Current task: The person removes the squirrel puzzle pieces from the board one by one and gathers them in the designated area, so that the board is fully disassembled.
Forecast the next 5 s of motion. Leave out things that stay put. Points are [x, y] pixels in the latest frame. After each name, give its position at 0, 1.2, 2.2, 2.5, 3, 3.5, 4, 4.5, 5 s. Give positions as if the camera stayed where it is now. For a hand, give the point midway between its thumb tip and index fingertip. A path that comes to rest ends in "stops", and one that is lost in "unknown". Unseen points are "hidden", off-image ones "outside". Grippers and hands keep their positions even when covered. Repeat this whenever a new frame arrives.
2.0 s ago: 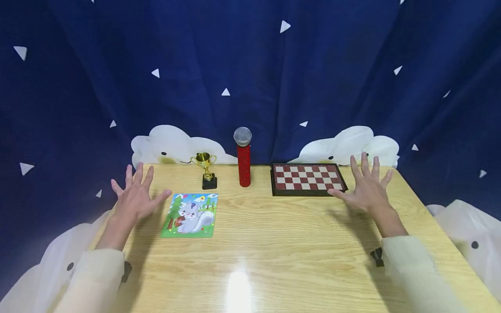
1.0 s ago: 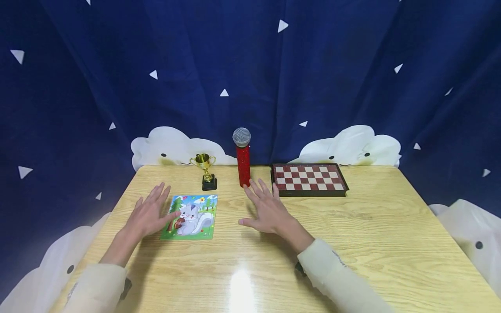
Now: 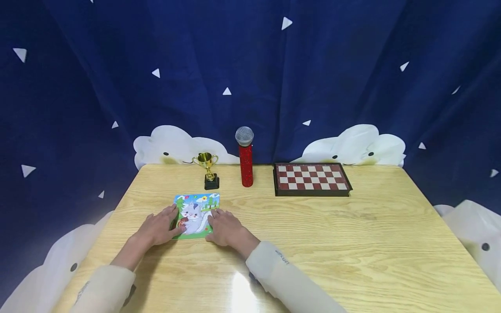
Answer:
squirrel puzzle board: [195, 217] [240, 225] [283, 232] [289, 232] stops
left hand: [184, 218] [226, 232] [267, 237] [273, 237] [277, 231] [290, 218] [303, 215] stops
right hand: [210, 226] [260, 234] [304, 245] [312, 245] [307, 245] [298, 247] stops

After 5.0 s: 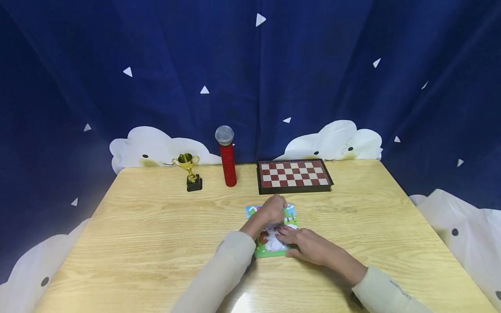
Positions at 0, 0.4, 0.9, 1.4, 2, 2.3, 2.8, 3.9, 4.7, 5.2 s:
puzzle piece with small trees and sky: hidden [288, 213] [288, 213] [287, 212] [249, 207] [230, 211] [224, 215] hidden [224, 214] [224, 214]
left hand: [286, 212] [285, 211] [288, 205] [288, 203] [251, 198] [233, 203] [227, 207] [258, 204] [276, 212] [275, 214]

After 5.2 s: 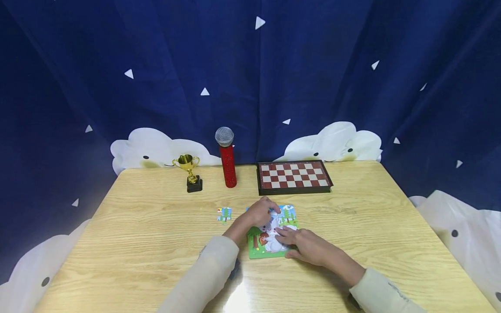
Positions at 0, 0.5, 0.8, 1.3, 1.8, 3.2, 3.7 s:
puzzle piece with squirrel ears: hidden [272, 215] [273, 214] [271, 214] [259, 211] [205, 215] [205, 215]
left hand: [275, 215] [273, 208] [273, 208] [273, 206] [261, 204] [208, 208] [209, 205]

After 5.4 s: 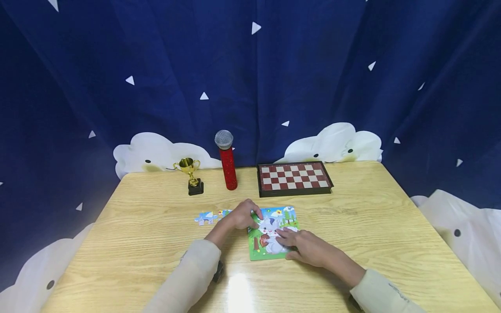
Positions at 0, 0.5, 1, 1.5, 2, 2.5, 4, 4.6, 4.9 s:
puzzle piece with green treetop: [256, 217] [257, 216] [257, 217] [252, 215] [224, 212] [196, 214] [187, 223] stops
left hand: [262, 225] [262, 222] [260, 210] [253, 205] [227, 202] [200, 204] [206, 208] [249, 217] [266, 222]

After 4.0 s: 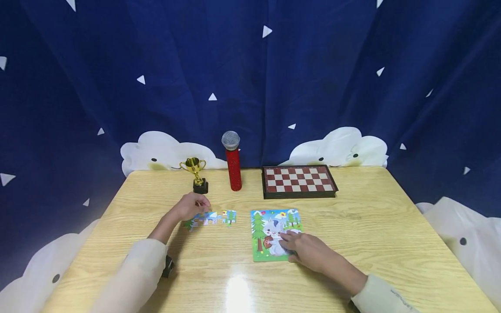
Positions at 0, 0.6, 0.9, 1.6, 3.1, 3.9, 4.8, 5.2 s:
puzzle piece with squirrel tail tip: hidden hidden hidden [294, 233] [293, 234] [255, 228] [228, 238] [229, 238]
left hand: [210, 208] [253, 218] [270, 223] [288, 227] [289, 224] [251, 218] [228, 229] [229, 229]
right hand: [286, 251] [297, 251] [301, 250] stops

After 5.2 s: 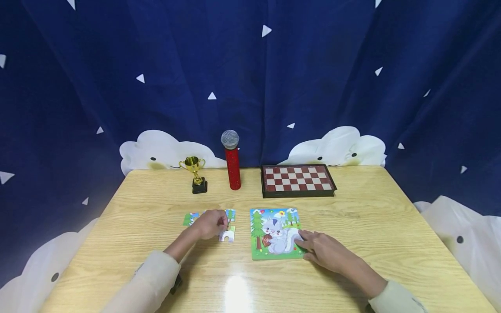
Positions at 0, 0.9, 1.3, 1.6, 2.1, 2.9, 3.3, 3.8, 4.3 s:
puzzle piece with squirrel face: hidden hidden hidden [275, 230] [276, 230] [277, 230] [276, 230] [260, 228] [231, 228]
left hand: [228, 228] [249, 223] [267, 222] [275, 220] [275, 224] [278, 219] [277, 218] [259, 215] [232, 215]

